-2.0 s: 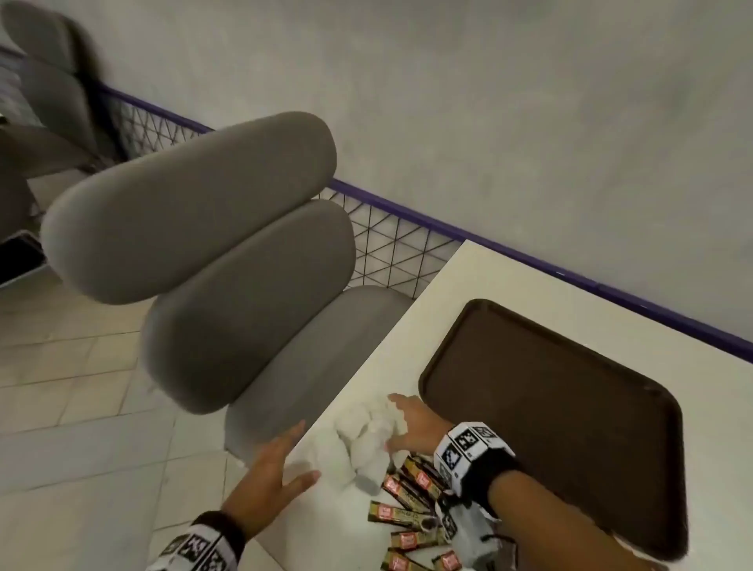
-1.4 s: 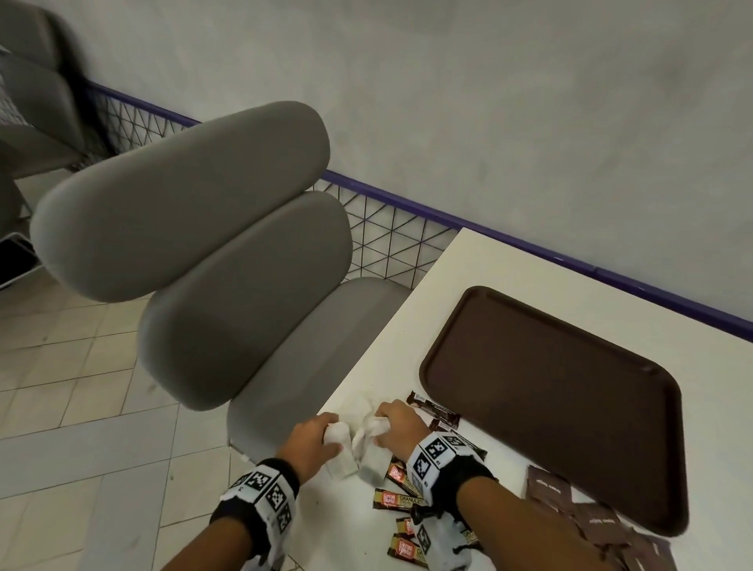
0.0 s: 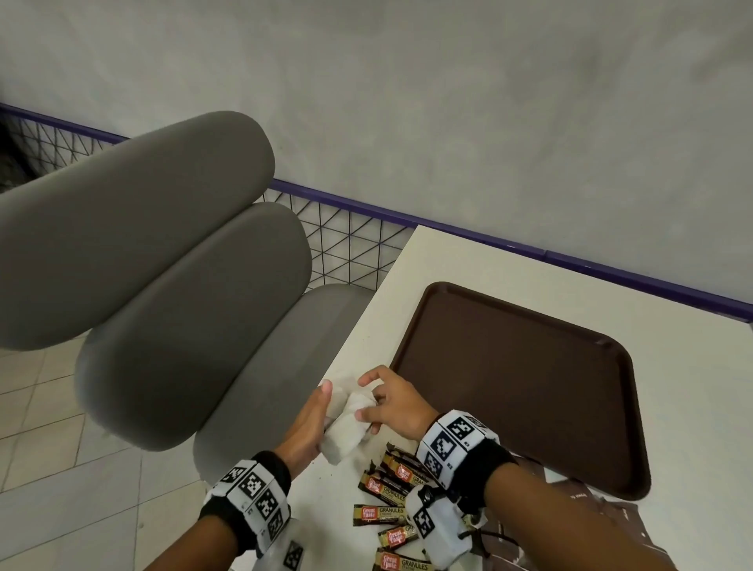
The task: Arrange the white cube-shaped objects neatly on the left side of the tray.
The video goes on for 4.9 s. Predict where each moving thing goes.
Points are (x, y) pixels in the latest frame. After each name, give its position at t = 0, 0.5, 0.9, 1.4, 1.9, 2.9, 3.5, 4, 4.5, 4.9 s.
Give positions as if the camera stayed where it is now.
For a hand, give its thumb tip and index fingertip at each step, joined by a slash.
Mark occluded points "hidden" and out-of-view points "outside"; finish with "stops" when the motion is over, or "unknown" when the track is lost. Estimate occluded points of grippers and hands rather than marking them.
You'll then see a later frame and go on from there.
bunch of white packets: (346, 421) (361, 392) (375, 373) (409, 367) (394, 348) (350, 301) (357, 309) (384, 325) (391, 325) (376, 321)
small white packet: hidden hidden hidden (439, 370) (443, 342) (446, 292) stops
small white packet: hidden hidden hidden hidden hidden hidden hidden hidden (416, 332) (429, 317)
left hand: (331, 371)/(361, 389) (369, 401)/(377, 378) (396, 378)/(397, 365) (422, 368)/(425, 354) (407, 347)/(409, 336) (366, 313)/(361, 298) (377, 316)/(369, 296) (409, 327)/(396, 309) (406, 327)/(403, 312) (396, 324)/(393, 313)
right hand: (356, 415)/(359, 387) (367, 385)/(373, 365) (397, 364)/(412, 351) (440, 368)/(447, 371) (447, 341)/(457, 337) (459, 302)/(451, 287) (456, 302)/(453, 286) (442, 318)/(439, 311) (424, 331)/(429, 320) (438, 320)/(437, 308)

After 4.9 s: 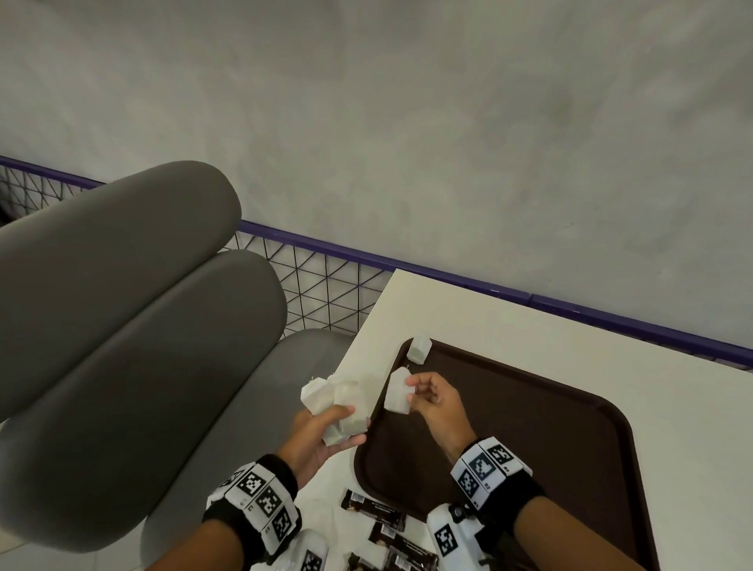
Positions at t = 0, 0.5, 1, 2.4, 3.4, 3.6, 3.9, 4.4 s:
bunch of white packets: (334, 406) (301, 405) (303, 406) (335, 408) (312, 403) (299, 404) (293, 401) (307, 401)
small white packet: (399, 391) (416, 355) stops
small white packet: hidden hidden hidden (362, 415) (407, 376) (410, 370) (409, 371) (405, 373)
left hand: (356, 411)/(355, 393) (322, 415)/(324, 389) (318, 420)/(326, 395) (353, 411)/(353, 390) (328, 406)/(331, 392) (315, 408)/(317, 389) (308, 406)/(309, 383) (326, 403)/(325, 385)
right hand: (408, 397)/(406, 384) (415, 367)/(419, 349) (415, 368)/(418, 350) (363, 398)/(368, 377) (411, 385)/(408, 373) (416, 380)/(413, 366) (416, 381)/(411, 369) (395, 380)/(390, 364)

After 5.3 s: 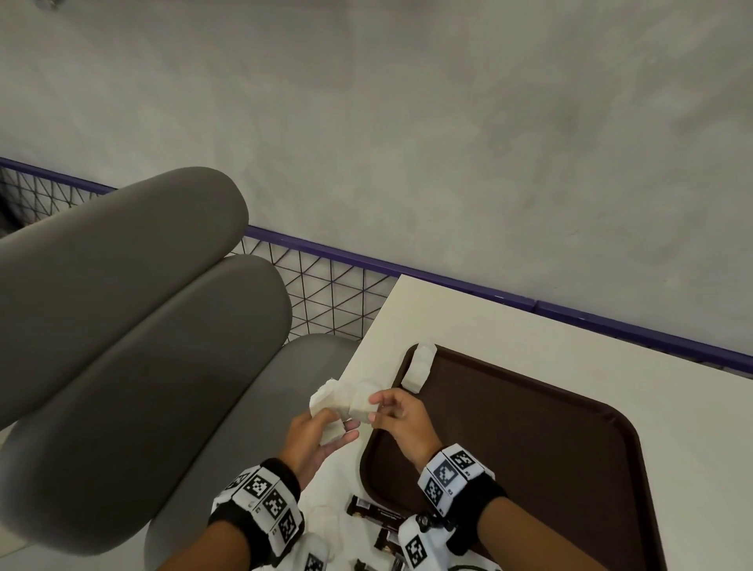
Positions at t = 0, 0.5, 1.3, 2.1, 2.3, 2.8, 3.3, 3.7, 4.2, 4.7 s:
bunch of white packets: (334, 405) (318, 419) (317, 421) (342, 424) (344, 426) (321, 427) (305, 421) (313, 423) (341, 434) (332, 446)
small white packet: (364, 404) (413, 394) (411, 385) stops
small white packet: hidden hidden hidden (367, 421) (370, 421) (407, 406) (406, 400) (406, 396) stops
left hand: (341, 413)/(350, 402) (328, 423)/(335, 415) (328, 417)/(335, 413) (354, 426)/(362, 425) (356, 428)/(365, 426) (329, 439)/(341, 429) (315, 425)/(323, 420) (324, 426)/(332, 423) (353, 437)/(362, 432) (335, 453)/(348, 437)
right hand: (369, 419)/(371, 404) (423, 408)/(416, 391) (407, 394)/(414, 375) (373, 415)/(384, 409) (375, 425)/(375, 416) (411, 416)/(408, 406) (421, 410)/(408, 397) (406, 409)/(402, 389) (350, 410)/(350, 405) (416, 393)/(414, 393)

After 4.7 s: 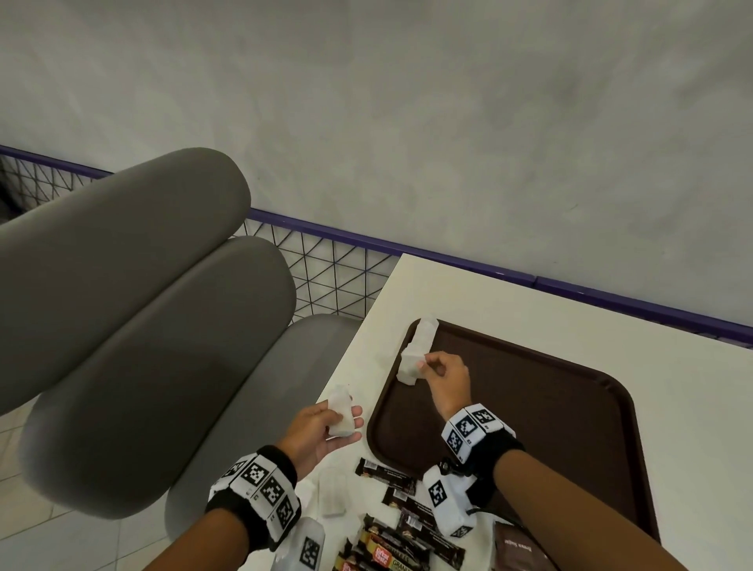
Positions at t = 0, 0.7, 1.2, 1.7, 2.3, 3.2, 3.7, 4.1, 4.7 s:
bunch of white packets: (340, 411) (326, 402) (327, 401) (337, 400) (347, 406) hidden hidden hidden hidden
small white packet: (411, 366) (410, 387) (406, 386) (406, 381) stops
small white packet: hidden hidden hidden hidden (362, 382) (402, 393) stops
left hand: (344, 417)/(355, 403) (331, 400)/(341, 398) (332, 410)/(342, 400) (344, 405)/(346, 392) (347, 401)/(359, 401) (329, 414)/(338, 398) (327, 400)/(336, 398) (335, 402)/(343, 404) (332, 404)/(338, 406)
right hand: (419, 362)/(418, 362) (415, 381)/(421, 379) (409, 386)/(411, 377) (382, 377)/(383, 371) (369, 386)/(374, 387) (403, 395)/(405, 389) (399, 399)/(397, 392) (402, 398)/(403, 382) (404, 391)/(405, 373)

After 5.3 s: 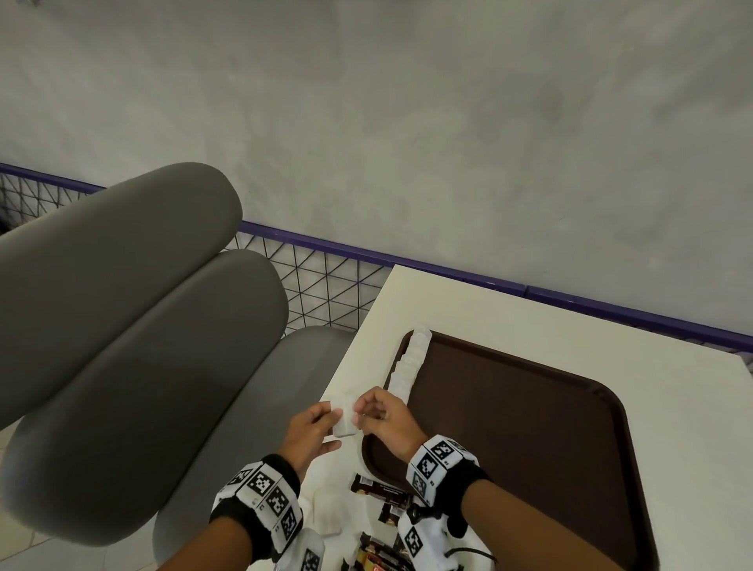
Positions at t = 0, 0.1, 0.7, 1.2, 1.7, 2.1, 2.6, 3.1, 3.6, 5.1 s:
small white packet: (345, 416) (345, 414) (398, 405) (389, 425) stops
small white packet: (328, 511) (328, 511) (328, 511) (328, 511) (328, 511) (325, 524) (360, 452) (376, 451) (403, 428) hidden
small white packet: hidden hidden (293, 512) (293, 512) (292, 516) (302, 506) (324, 457) (358, 458) (338, 461) (367, 459)
left hand: (341, 410)/(347, 411) (344, 411)/(348, 408) (322, 425)/(323, 416) (281, 453)/(283, 437) (287, 505)/(286, 485) (306, 512)/(302, 492) (317, 453)/(314, 428) (357, 446)/(367, 442) (341, 444)/(348, 439) (360, 429)/(354, 413)
right hand: (352, 419)/(357, 410) (354, 419)/(356, 411) (414, 415)/(406, 400) (399, 435)/(388, 423) (345, 469)/(333, 444) (336, 504)/(330, 492) (367, 451)/(368, 442) (381, 454)/(389, 450) (412, 436)/(408, 426) (382, 463)/(373, 461)

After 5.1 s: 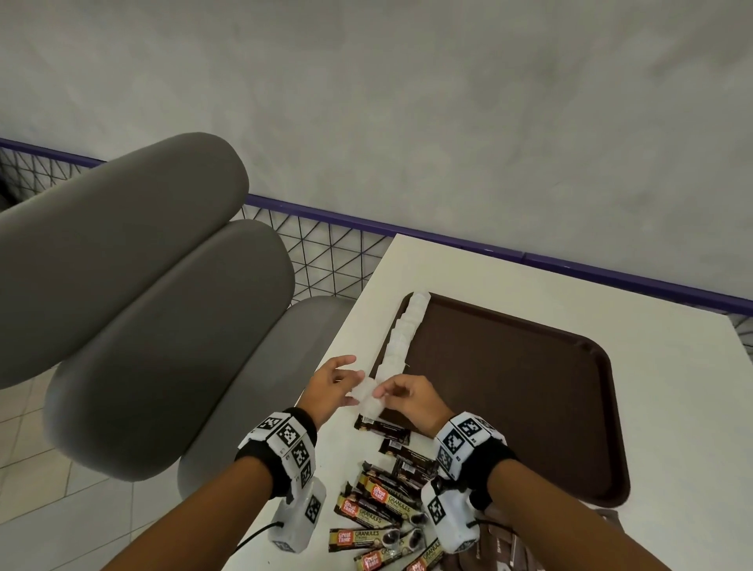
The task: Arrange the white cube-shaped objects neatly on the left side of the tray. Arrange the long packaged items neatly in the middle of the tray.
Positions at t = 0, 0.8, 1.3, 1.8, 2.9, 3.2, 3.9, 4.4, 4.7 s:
small white packet: (368, 396) (393, 388) (384, 393) stops
bunch of coffee stick sachets: (384, 485) (384, 485) (384, 485) (384, 485) (370, 496) (364, 499) (353, 472) (395, 422) (426, 415)
left hand: (362, 371)/(357, 358) (354, 395)/(359, 392) (338, 408)/(344, 403) (353, 439)/(357, 418) (333, 564)/(342, 472) (340, 531)/(351, 464) (354, 487)/(351, 454) (328, 436)/(328, 422) (395, 415)/(403, 408)
right hand: (381, 400)/(373, 397) (403, 394)/(399, 387) (396, 403)/(385, 398) (432, 441)/(416, 443) (405, 490)/(394, 436) (376, 495)/(386, 430) (360, 491)/(367, 447) (385, 441)/(383, 425) (404, 425)/(405, 397)

